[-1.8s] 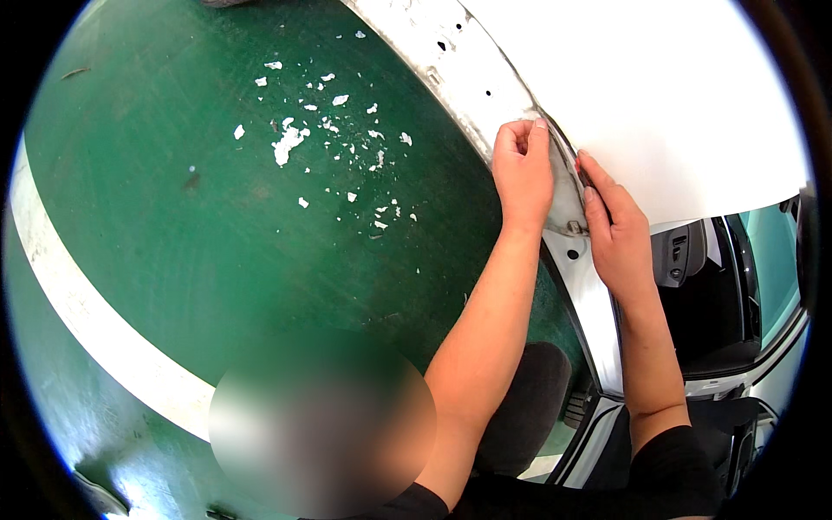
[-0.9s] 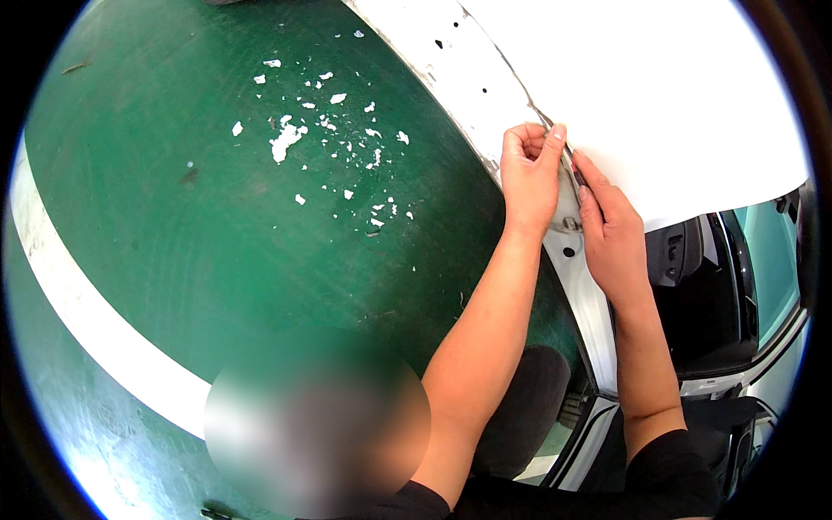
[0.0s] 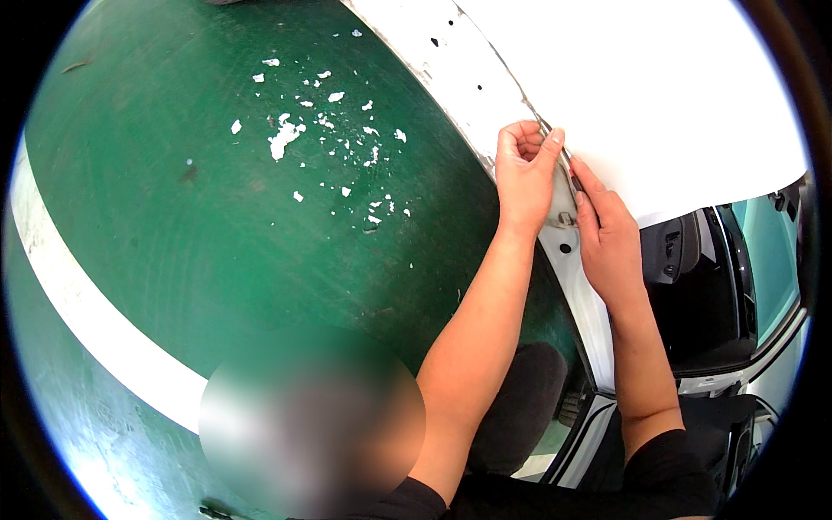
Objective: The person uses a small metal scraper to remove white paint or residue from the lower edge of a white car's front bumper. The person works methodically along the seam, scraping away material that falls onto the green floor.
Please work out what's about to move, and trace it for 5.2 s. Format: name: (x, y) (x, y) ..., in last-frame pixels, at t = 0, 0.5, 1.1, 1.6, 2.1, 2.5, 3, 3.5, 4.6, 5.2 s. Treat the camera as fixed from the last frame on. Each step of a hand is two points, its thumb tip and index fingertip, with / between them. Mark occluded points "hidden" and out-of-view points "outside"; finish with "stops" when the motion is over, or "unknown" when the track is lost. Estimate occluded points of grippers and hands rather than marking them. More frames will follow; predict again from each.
scraper knife with black and red handle: (571, 172) (571, 182) (570, 167) (565, 153) (566, 153) (569, 162) (570, 162) (574, 170) (574, 177) (578, 186)
left hand: (560, 132)/(540, 127) (532, 113)/(530, 117) (529, 113)/(530, 118) (530, 113)/(531, 119) (528, 113)/(529, 119) (530, 116)/(531, 121) (529, 116)/(530, 121) (525, 117)/(526, 120) (538, 126)/(537, 130) (529, 128)/(533, 133)
right hand: (583, 201)/(576, 162) (581, 212)/(574, 175) (583, 195)/(574, 158) (580, 177)/(571, 142) (579, 178)/(572, 145) (580, 187)/(573, 152) (581, 187)/(573, 152) (584, 198)/(578, 163) (584, 203)/(577, 165) (588, 214)/(582, 178)

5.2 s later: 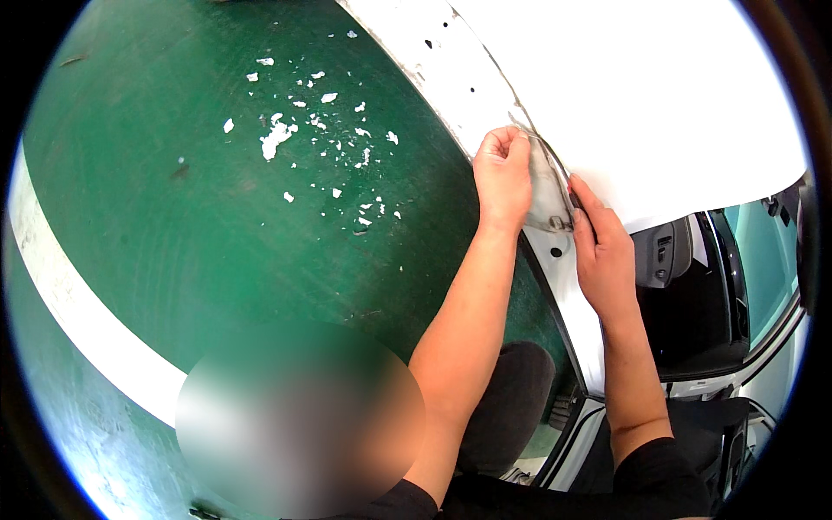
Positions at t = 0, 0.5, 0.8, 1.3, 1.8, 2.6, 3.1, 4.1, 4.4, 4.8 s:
scraper knife with black and red handle: (569, 188) (570, 188) (571, 194) (576, 204) (574, 206) (577, 211) (578, 215) (578, 218) (578, 215) (579, 223)
thin gray strip of sealant: (525, 131) (525, 137) (521, 137) (521, 143) (520, 150) (522, 153) (521, 158) (521, 166) stops
left hand: (521, 130)/(525, 136) (517, 137)/(519, 139) (511, 135)/(516, 137) (508, 139)/(513, 140) (503, 140)/(508, 141) (501, 140)/(504, 141) (502, 141)/(502, 142) stops
right hand: (579, 217)/(574, 181) (580, 214)/(574, 179) (580, 219)/(574, 184) (584, 227)/(580, 192) (581, 231)/(578, 195) (583, 234)/(580, 200) (583, 238)/(580, 204) (585, 241)/(583, 208) stops

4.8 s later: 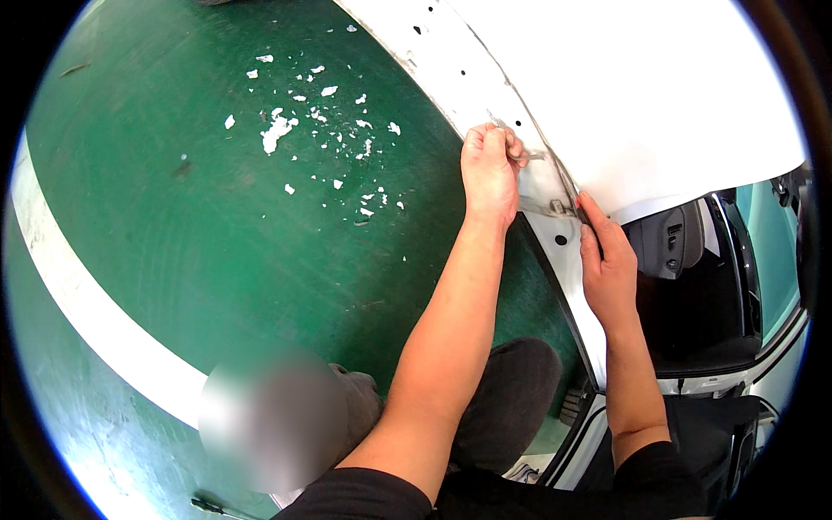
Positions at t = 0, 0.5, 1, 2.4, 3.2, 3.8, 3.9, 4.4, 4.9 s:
scraper knife with black and red handle: (578, 204) (548, 228) (556, 182) (548, 132) (551, 138) (556, 149) (553, 148) (558, 158) (561, 162)
thin gray strip of sealant: (512, 147) (380, 107) (285, 123) stops
left hand: (498, 127)/(498, 129) (383, 113)/(375, 105) (452, 98)/(464, 113) (534, 95)/(526, 118) (539, 100)/(529, 119) (550, 113)/(533, 121) (547, 113)/(529, 120) (551, 121)/(532, 125) (557, 128)/(532, 125)
right hand: (585, 229)/(581, 194) (559, 260)/(556, 227) (568, 216)/(563, 182) (555, 159)/(550, 121) (556, 165)/(554, 127) (563, 178)/(561, 139) (559, 177)/(556, 136) (563, 188)/(561, 148) (564, 191)/(562, 151)

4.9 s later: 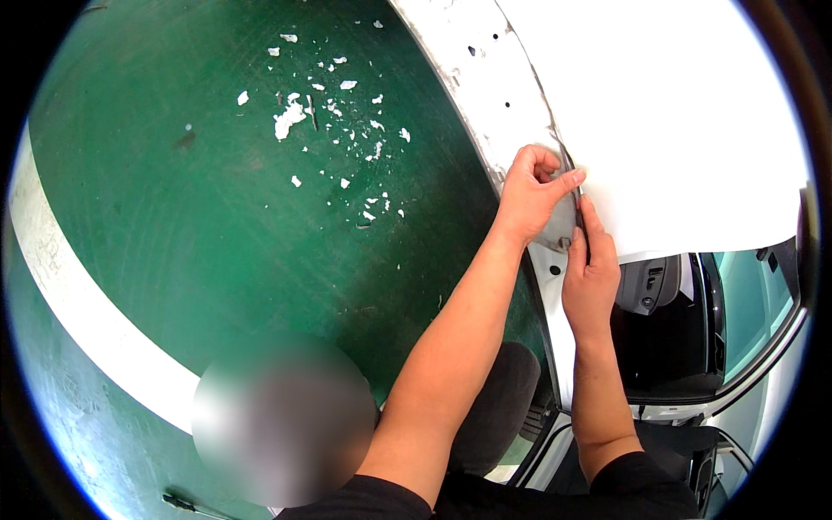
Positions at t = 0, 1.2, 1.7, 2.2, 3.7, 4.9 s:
scraper knife with black and red handle: (578, 207) (570, 229) (580, 222) (583, 207) (580, 195) (508, 282)
left hand: (580, 175)/(557, 166) (550, 134)/(549, 146) (545, 142)/(544, 151) (526, 147)/(530, 155) (578, 161)/(560, 168) (501, 155)/(486, 155)
right hand: (578, 233)/(584, 198) (567, 259)/(575, 226) (580, 252)/(587, 220) (586, 237)/(589, 201) (585, 220)/(587, 186) (512, 309)/(512, 284)

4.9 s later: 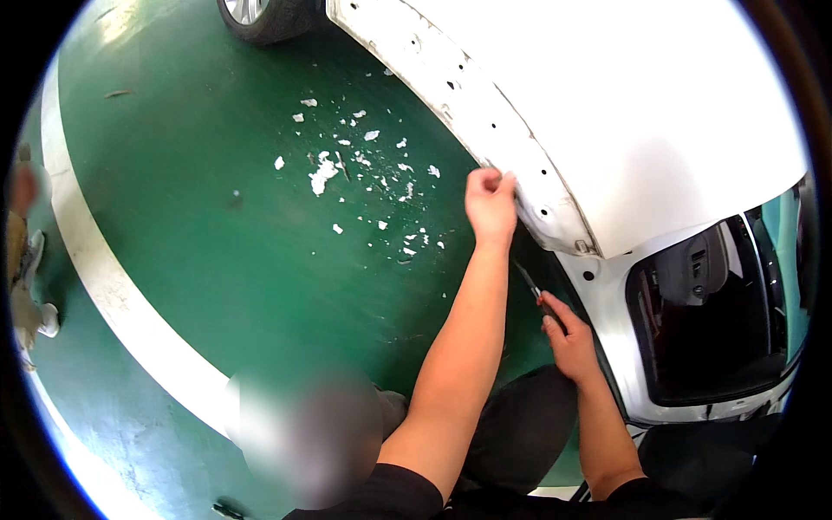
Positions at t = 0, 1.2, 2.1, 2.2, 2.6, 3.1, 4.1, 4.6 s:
scraper knife with black and red handle: (538, 295) (492, 316) (490, 313) (493, 306) (468, 203) (537, 123) (557, 133) (574, 170)
left hand: (511, 175)/(498, 178) (386, 42)/(393, 52) (442, 125)/(423, 114) (406, 112)/(389, 104) (343, 228)/(332, 231) (273, 260)/(272, 258) (202, 243)/(198, 234) (355, 148)/(335, 154)
right hand: (545, 321)/(544, 297) (505, 333)/(496, 313) (496, 334)/(488, 311) (501, 326)/(494, 304) (497, 228)/(481, 195) (563, 161)/(550, 117) (572, 167)/(561, 123) (587, 196)/(583, 157)

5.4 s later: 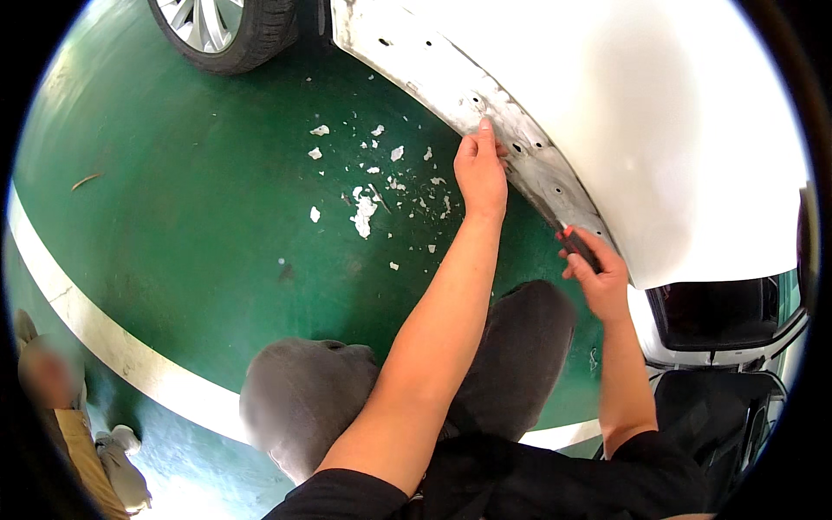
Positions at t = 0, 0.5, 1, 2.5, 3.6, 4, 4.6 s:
scraper knife with black and red handle: (567, 233) (530, 239) (513, 239) (484, 253) (569, 203) (614, 264) (620, 219)
left hand: (482, 121)/(497, 141) (502, 95)/(441, 63) (569, 173)/(532, 149) (596, 254)/(594, 264) (502, 129)/(526, 146) (572, 163)/(574, 196) (599, 192)/(591, 210)
right hand: (569, 259)/(569, 231) (540, 261)/(541, 245) (524, 263)/(527, 240) (499, 259)/(492, 252) (578, 234)/(581, 199) (612, 288)/(619, 258) (618, 249)/(625, 217)

